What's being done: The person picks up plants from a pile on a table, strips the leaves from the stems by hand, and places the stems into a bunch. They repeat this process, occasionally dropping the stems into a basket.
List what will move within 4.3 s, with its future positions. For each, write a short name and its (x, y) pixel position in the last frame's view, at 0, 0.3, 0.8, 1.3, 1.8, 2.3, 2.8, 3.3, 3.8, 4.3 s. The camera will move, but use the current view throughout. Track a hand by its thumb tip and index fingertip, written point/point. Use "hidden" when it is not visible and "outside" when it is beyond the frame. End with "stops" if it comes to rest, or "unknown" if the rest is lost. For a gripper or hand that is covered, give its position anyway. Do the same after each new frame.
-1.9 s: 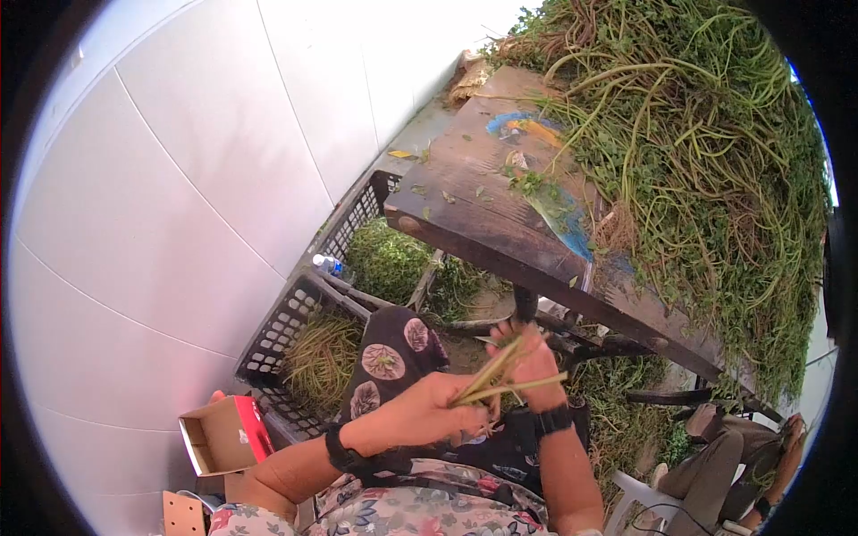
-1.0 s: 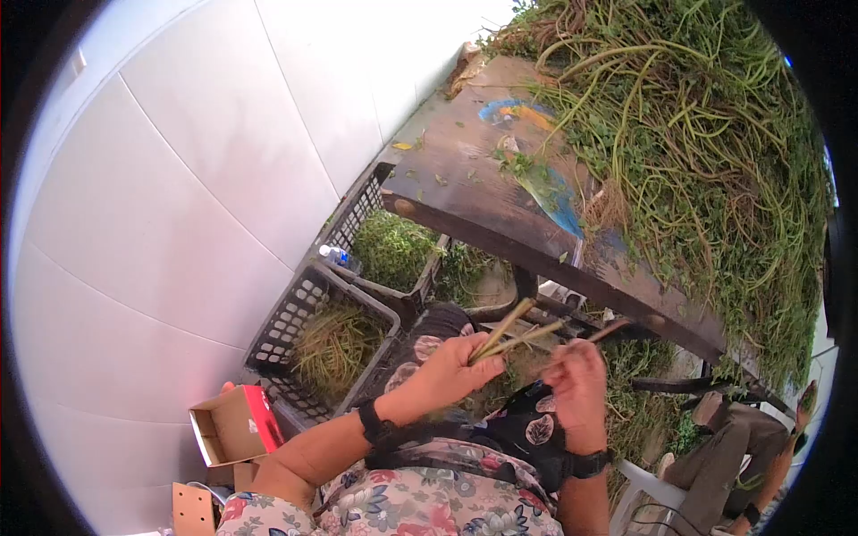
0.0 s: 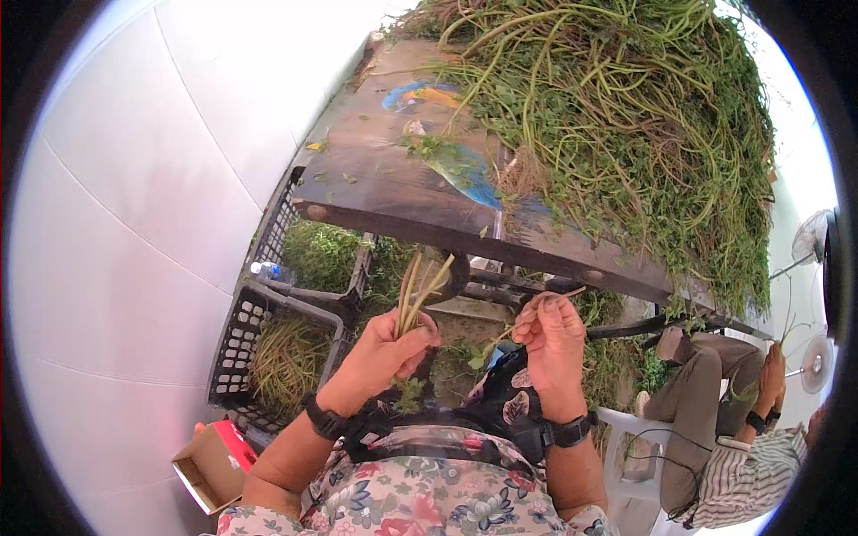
bunch of plant stems: (413, 297) (479, 293) (500, 298) (515, 323) (546, 327) (544, 331) (555, 326) (562, 325) (575, 330) (618, 344)
long green plant stems: hidden hidden hidden hidden hidden hidden (505, 318) (509, 322) (519, 332) (483, 309)
left hand: (430, 330)/(434, 337) (493, 322)/(499, 323) (492, 336)/(499, 335) (515, 353)/(517, 357) (499, 323)/(501, 328) (513, 354)/(512, 364) (507, 341)/(508, 348) (509, 338)/(511, 352) (521, 351)/(518, 364) (486, 330)/(492, 334)
right hand: (549, 299)/(538, 304) (549, 294)/(534, 297) (531, 346)/(532, 334) (529, 325)/(519, 315) (571, 310)/(556, 312) (525, 330)/(521, 324) (556, 314)/(552, 309) (575, 308)/(572, 306) (588, 307)/(585, 304) (635, 325)/(630, 319)

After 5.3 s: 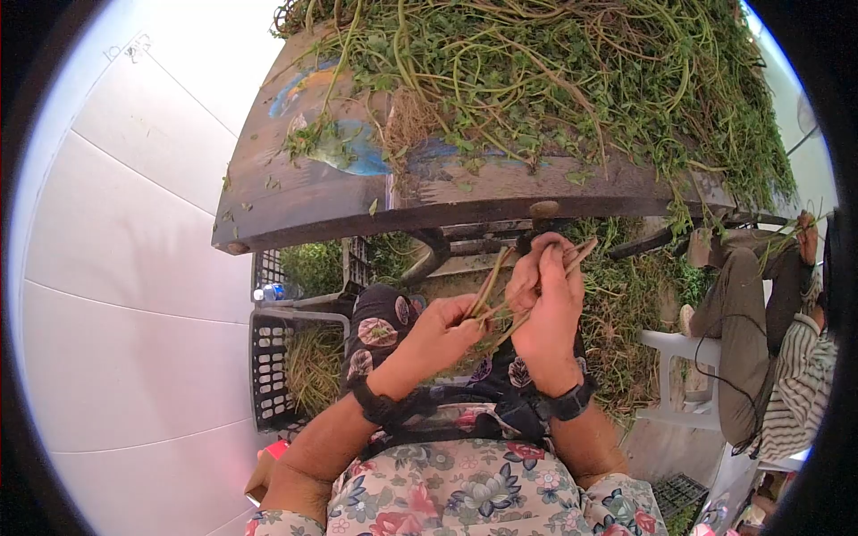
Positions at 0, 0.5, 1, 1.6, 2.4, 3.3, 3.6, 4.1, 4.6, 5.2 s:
bunch of plant stems: (534, 303) (532, 311) (534, 307) (542, 290) (540, 295) (536, 306) (539, 320) (531, 316) stops
long green plant stems: (480, 299) (485, 308) (474, 297) (406, 275) (436, 277) (454, 300) (441, 291) (478, 306) (466, 308) (475, 307)
left hand: (477, 326)/(486, 326) (488, 338)/(502, 338) (482, 324)/(491, 325) (428, 293)/(437, 295) (454, 308)/(459, 304) (452, 324)/(459, 319) (438, 319)/(453, 315) (480, 328)/(490, 330) (469, 325)/(475, 333) (476, 329)/(483, 333)
right hand: (553, 247)/(541, 248) (573, 229)/(560, 232) (565, 238)/(544, 244) (586, 238)/(577, 241) (584, 237)/(575, 240) (585, 232)/(574, 237) (591, 229)/(577, 237) (571, 230)/(558, 236) (577, 229)/(564, 236) (573, 235)/(560, 242)

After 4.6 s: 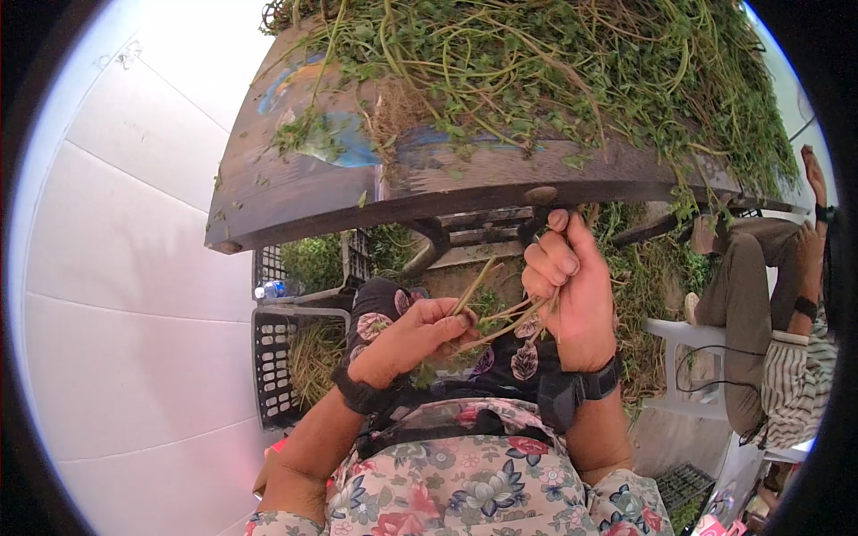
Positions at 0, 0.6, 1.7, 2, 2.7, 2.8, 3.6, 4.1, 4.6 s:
bunch of plant stems: (531, 308) (528, 312) (540, 315) (539, 310) (545, 303) (554, 296) (547, 297) stops
long green plant stems: (464, 300) (474, 299) (440, 283) (455, 299) (430, 283) (431, 283) (437, 277) (440, 277) (459, 295)
left hand: (467, 318)/(474, 326) (475, 322)/(482, 326) (451, 313)/(457, 309) (462, 331)/(460, 327) (440, 306)/(446, 302) (442, 300)/(448, 304) (442, 300)/(446, 300) (441, 305)/(458, 303) (455, 315)/(462, 315)
right hand: (577, 216)/(563, 223) (573, 222)/(559, 229) (598, 224)/(583, 231) (600, 221)/(584, 227) (612, 221)/(597, 225) (623, 222)/(611, 226) (629, 225)/(620, 231) (621, 216)/(611, 223) (626, 219)/(608, 227)

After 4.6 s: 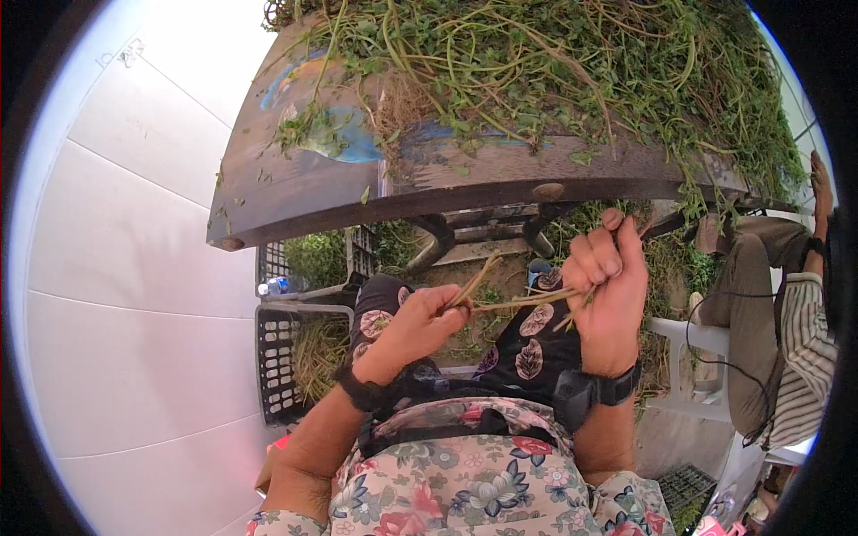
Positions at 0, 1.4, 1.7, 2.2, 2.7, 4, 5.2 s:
bunch of plant stems: (550, 296) (541, 257) (572, 233) (528, 248) (486, 289) (520, 303) (527, 295)
long green plant stems: (464, 293) (491, 287) hidden hidden hidden hidden hidden
left hand: (459, 313)/(466, 313) (475, 318)/(469, 312) (417, 332)/(418, 329) (300, 367)/(299, 357) (398, 309)/(401, 277) (454, 329)/(465, 325) (425, 299)/(432, 299)
right hand: (634, 217)/(616, 226) (548, 234)/(536, 242) (614, 217)/(602, 219) (575, 234)/(560, 235) (525, 269)/(515, 271) (570, 255)/(547, 260) (592, 242)/(577, 243)

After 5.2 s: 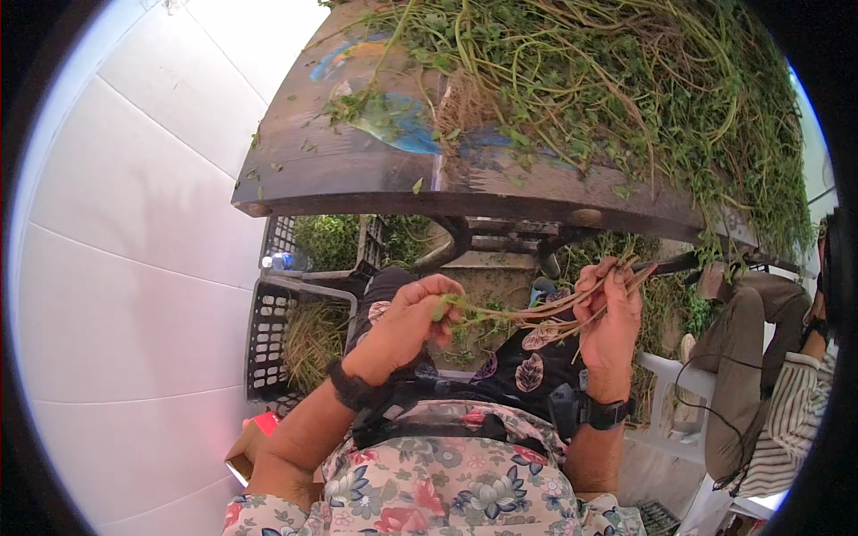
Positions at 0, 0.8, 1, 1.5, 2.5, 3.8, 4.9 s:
left hand: (449, 297)/(456, 299) (465, 317)/(471, 318) (486, 324)/(487, 316) (491, 324)/(489, 313) (493, 329)/(493, 319) (489, 331)/(494, 329) (469, 350)/(503, 321)
right hand: (617, 270)/(603, 268) (607, 268)/(593, 269) (596, 269)/(584, 271) (593, 269)/(579, 272) (606, 268)/(593, 269) (589, 268)/(577, 270) (605, 272)/(598, 271)

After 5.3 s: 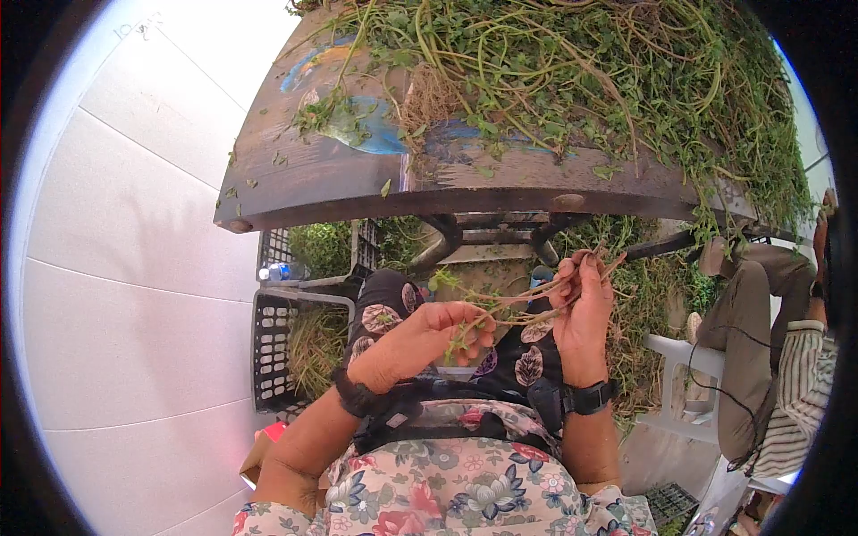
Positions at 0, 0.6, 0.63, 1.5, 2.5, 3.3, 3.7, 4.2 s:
bunch of plant stems: (543, 297) (547, 296) (548, 297) (502, 336) (548, 302) (560, 306) (550, 299) (549, 298)
left hand: (479, 333)/(491, 331) (451, 326)/(471, 325) (452, 323)/(471, 322) (454, 302)/(457, 308) (481, 340)/(486, 330) (435, 289)/(437, 291) (475, 330)/(475, 324) (480, 327)/(477, 318)
right hand: (589, 258)/(578, 259) (603, 252)/(592, 253) (602, 252)/(590, 253) (513, 323)/(506, 310) (584, 250)/(571, 257) (612, 252)/(597, 250) (598, 251)/(585, 249) (597, 250)/(581, 251)

